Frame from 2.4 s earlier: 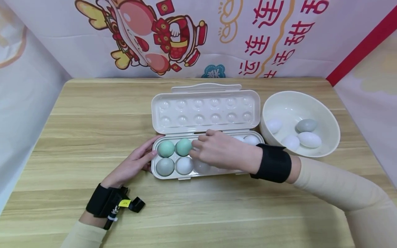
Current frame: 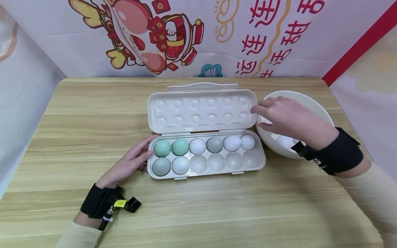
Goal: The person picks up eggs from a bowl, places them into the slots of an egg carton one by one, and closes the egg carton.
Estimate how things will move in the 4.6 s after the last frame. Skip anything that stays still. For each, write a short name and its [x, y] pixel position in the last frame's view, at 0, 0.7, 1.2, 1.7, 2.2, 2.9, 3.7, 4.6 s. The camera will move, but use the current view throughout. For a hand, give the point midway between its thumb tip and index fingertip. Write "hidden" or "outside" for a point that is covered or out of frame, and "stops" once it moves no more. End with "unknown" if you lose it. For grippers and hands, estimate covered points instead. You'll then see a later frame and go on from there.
white egg: [269, 125] [269, 125] [269, 125] [268, 123] [269, 122] [270, 119] [274, 118] [267, 124]
right hand: [252, 122] [261, 125] [261, 128] [262, 130] [262, 127] [265, 125] [268, 123] [262, 127]

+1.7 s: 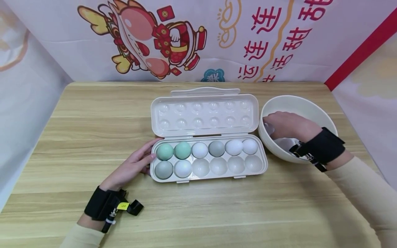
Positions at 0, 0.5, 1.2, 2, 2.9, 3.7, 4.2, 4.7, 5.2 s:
white egg: [270, 127] [270, 126] [272, 123] [276, 122] [269, 128] [243, 143] [236, 146] [226, 149] [215, 157]
right hand: [264, 133] [264, 131] [267, 129] [270, 127] [264, 131] [240, 146] [232, 148] [222, 152] [212, 159]

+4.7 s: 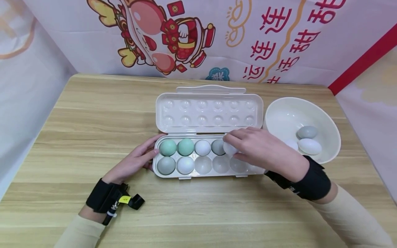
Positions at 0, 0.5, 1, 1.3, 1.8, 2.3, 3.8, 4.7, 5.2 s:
white egg: [231, 147] [220, 155] [206, 160] [203, 164] stops
right hand: [226, 150] [216, 157] [203, 160] [203, 161] [201, 161] [203, 159] [252, 144] [276, 139] [281, 144]

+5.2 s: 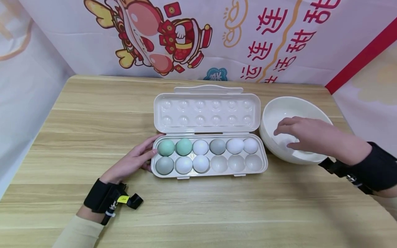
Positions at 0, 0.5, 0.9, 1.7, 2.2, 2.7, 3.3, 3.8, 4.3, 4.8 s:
white egg: [286, 145] [286, 145] [286, 144] [284, 144] [283, 141] [283, 135] [283, 131] [280, 133] [273, 138] [267, 143]
right hand: [278, 144] [282, 147] [282, 149] [279, 147] [280, 143] [280, 138] [280, 134] [277, 136] [273, 141] [265, 145]

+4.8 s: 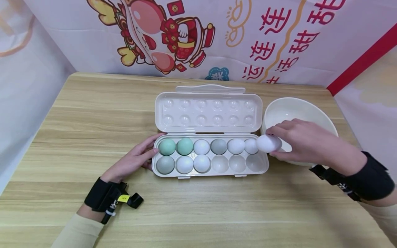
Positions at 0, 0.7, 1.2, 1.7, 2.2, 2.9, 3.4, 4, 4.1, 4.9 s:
white egg: [269, 143] [249, 150] [235, 159] [227, 160] [220, 163] stops
right hand: [267, 146] [247, 152] [233, 157] [226, 160] [218, 164] [216, 165] [219, 161] [229, 154] [230, 154] [248, 142]

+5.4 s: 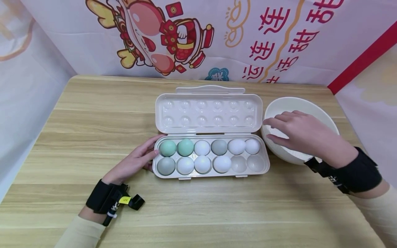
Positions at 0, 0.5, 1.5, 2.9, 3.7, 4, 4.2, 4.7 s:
grey egg: [306, 132] [306, 132] [306, 132] [306, 130] [305, 129] [305, 127] [306, 124] [305, 121]
right hand: [263, 132] [275, 125] [295, 122] [299, 132] [298, 130] [298, 129] [298, 128] [295, 125]

